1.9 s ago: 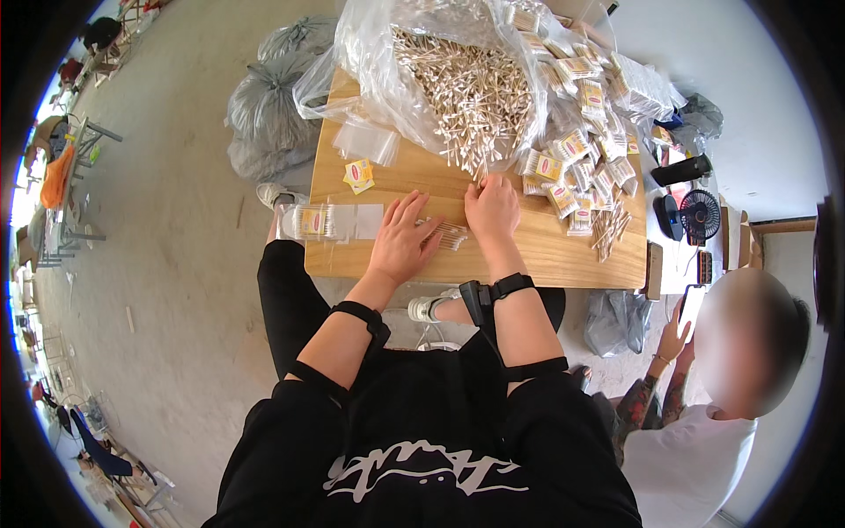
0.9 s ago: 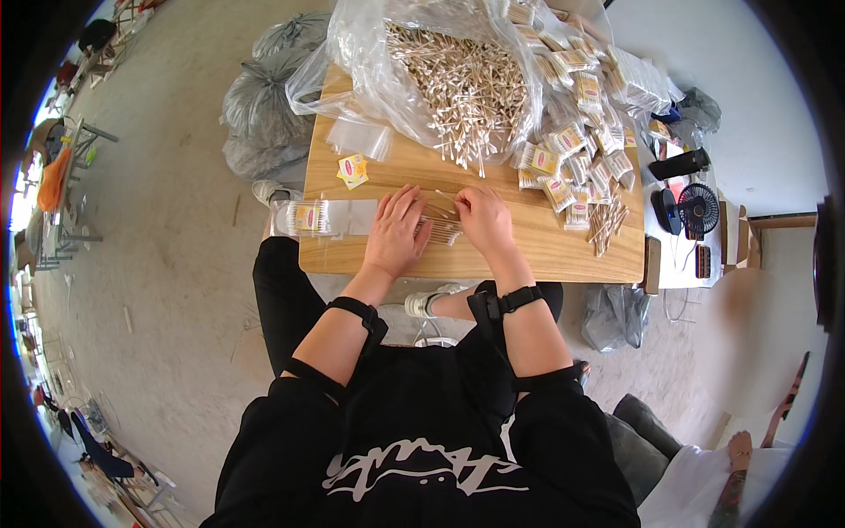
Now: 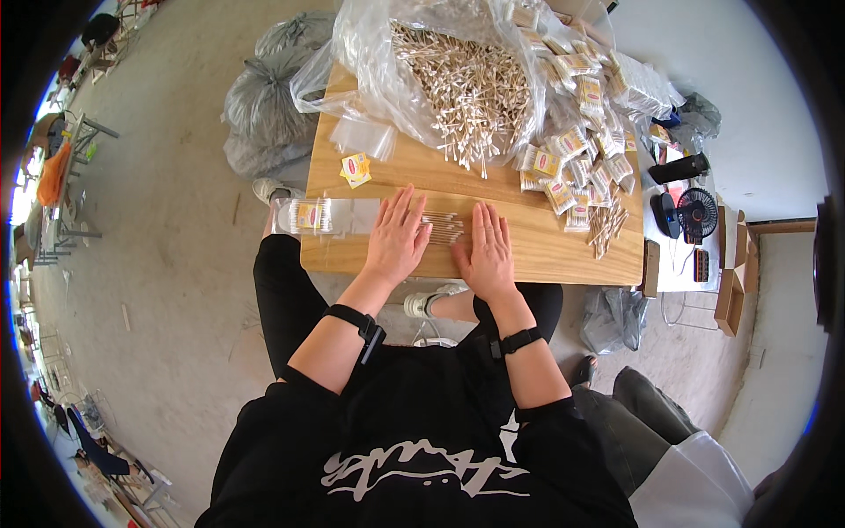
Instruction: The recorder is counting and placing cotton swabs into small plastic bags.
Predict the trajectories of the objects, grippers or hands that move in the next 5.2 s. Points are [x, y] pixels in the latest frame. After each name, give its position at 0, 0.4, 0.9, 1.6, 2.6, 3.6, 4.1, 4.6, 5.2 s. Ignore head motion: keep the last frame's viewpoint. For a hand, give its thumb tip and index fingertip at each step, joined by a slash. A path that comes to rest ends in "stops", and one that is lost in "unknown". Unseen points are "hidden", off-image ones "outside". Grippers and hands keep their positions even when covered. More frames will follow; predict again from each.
bunch of wooden cotton swabs: [441, 227] [438, 225] [434, 223] [435, 225] [436, 227] [435, 225] [433, 223] [376, 215] [343, 214]
left hand: [427, 227]/[424, 199] [438, 242]/[432, 204] [428, 236]/[429, 204] unknown
right hand: [462, 242]/[477, 208] [430, 237]/[442, 203] [463, 235]/[454, 235] [466, 238]/[452, 232] [463, 237]/[451, 225] [459, 234]/[450, 216] [437, 237]/[444, 206] [393, 228]/[394, 194] [351, 227]/[353, 191]

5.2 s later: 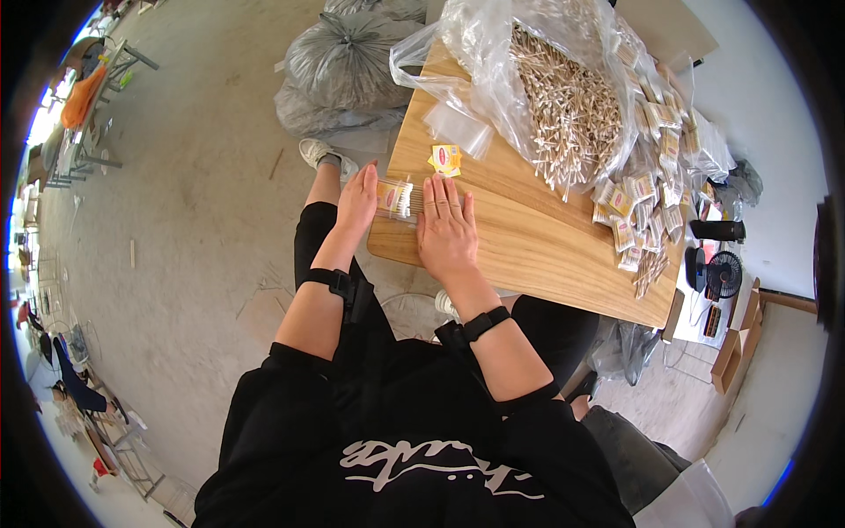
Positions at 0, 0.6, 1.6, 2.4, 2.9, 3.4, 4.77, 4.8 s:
small clear swab bag with yellow label: [389, 197] [389, 197] [391, 197] [358, 193] [384, 196] stops
bunch of wooden cotton swabs: hidden hidden hidden hidden [581, 189] [525, 229] [518, 234] [519, 234]
left hand: [370, 165]/[374, 162] [371, 163]/[370, 183] [374, 162]/[366, 186] [410, 202]/[402, 161] [482, 209]/[483, 177] [499, 224]/[510, 196] [493, 240]/[492, 236] [497, 241]/[496, 238]
right hand: [421, 216]/[431, 180] [416, 225]/[449, 183] [393, 229]/[428, 186] [534, 171]/[562, 142] [571, 187]/[575, 176] [551, 231]/[560, 217] [540, 233]/[542, 232] [540, 232]/[542, 231]

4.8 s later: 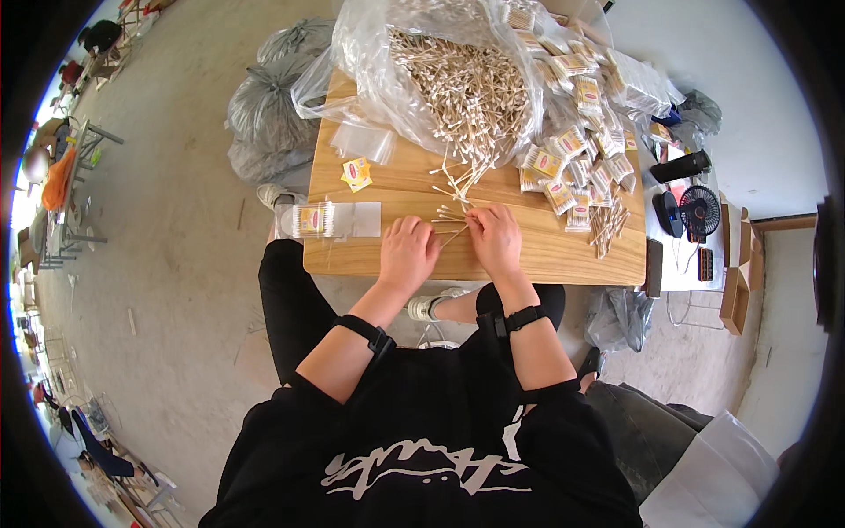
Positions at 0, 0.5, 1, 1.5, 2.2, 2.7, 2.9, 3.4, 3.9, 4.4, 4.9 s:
left hand: [430, 237]/[428, 233] [420, 239]/[419, 238] [426, 234]/[424, 231] [437, 231]/[437, 220] [444, 229]/[441, 225] [422, 227]/[425, 217] [426, 234]/[429, 221] [432, 239]/[433, 216] [430, 241]/[428, 225] [428, 239]/[422, 210] [429, 236]/[421, 206]
right hand: [472, 218]/[473, 216] [455, 228]/[458, 228] [466, 217]/[464, 213] [467, 218]/[469, 218] [470, 217]/[472, 215] [461, 228]/[459, 224] [468, 222]/[468, 220] [457, 220]/[458, 216] [486, 211]/[489, 210] [536, 212]/[538, 211] [562, 215]/[568, 210]

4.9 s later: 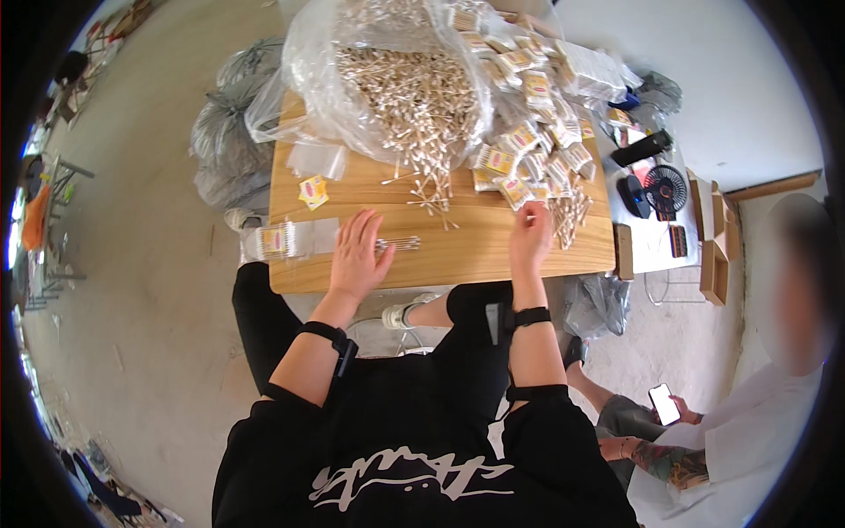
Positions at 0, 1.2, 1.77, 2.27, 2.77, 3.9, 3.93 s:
left hand: [389, 246]/[378, 217] [393, 252]/[388, 234] [395, 248]/[388, 222] [396, 247]/[388, 222] [395, 248]/[386, 226] [396, 246]/[392, 224] [396, 246]/[394, 224]
right hand: [520, 210]/[527, 204] [441, 224]/[447, 224] [413, 220]/[419, 219] [421, 225]/[424, 221] [419, 214]/[417, 209] [441, 236]/[447, 234] [442, 236]/[448, 233]

